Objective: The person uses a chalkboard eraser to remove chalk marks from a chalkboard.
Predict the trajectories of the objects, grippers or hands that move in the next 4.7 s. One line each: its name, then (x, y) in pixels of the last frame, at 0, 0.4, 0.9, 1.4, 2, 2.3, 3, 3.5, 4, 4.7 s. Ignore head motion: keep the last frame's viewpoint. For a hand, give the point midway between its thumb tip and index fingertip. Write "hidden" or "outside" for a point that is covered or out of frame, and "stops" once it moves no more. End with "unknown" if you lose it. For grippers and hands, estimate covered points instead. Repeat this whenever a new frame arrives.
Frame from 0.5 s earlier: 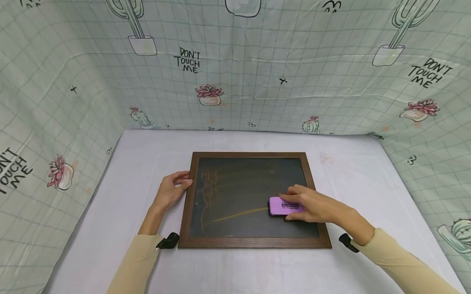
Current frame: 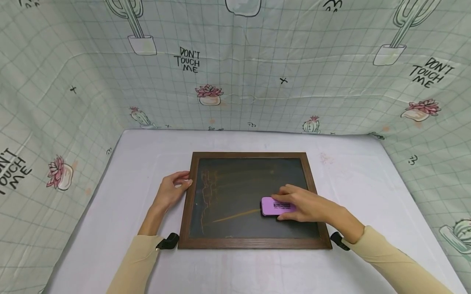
purple chalkboard eraser: (278, 206) (270, 206) (260, 209) (250, 212) (237, 215) (231, 217) (224, 219) (234, 217) (248, 213) (269, 210)
right hand: (276, 207) (268, 208) (258, 210) (248, 212) (236, 216) (230, 219) (224, 221) (234, 218) (247, 214) (267, 210)

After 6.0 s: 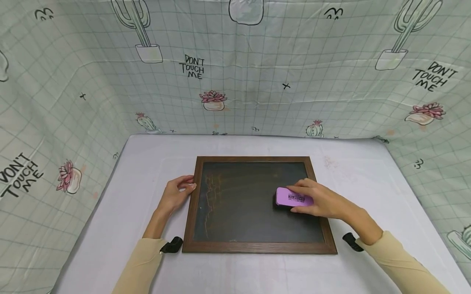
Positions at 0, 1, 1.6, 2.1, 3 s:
purple chalkboard eraser: (294, 198) (310, 176) (328, 167) (336, 165) (345, 169)
right hand: (292, 199) (307, 178) (324, 167) (333, 164) (343, 166)

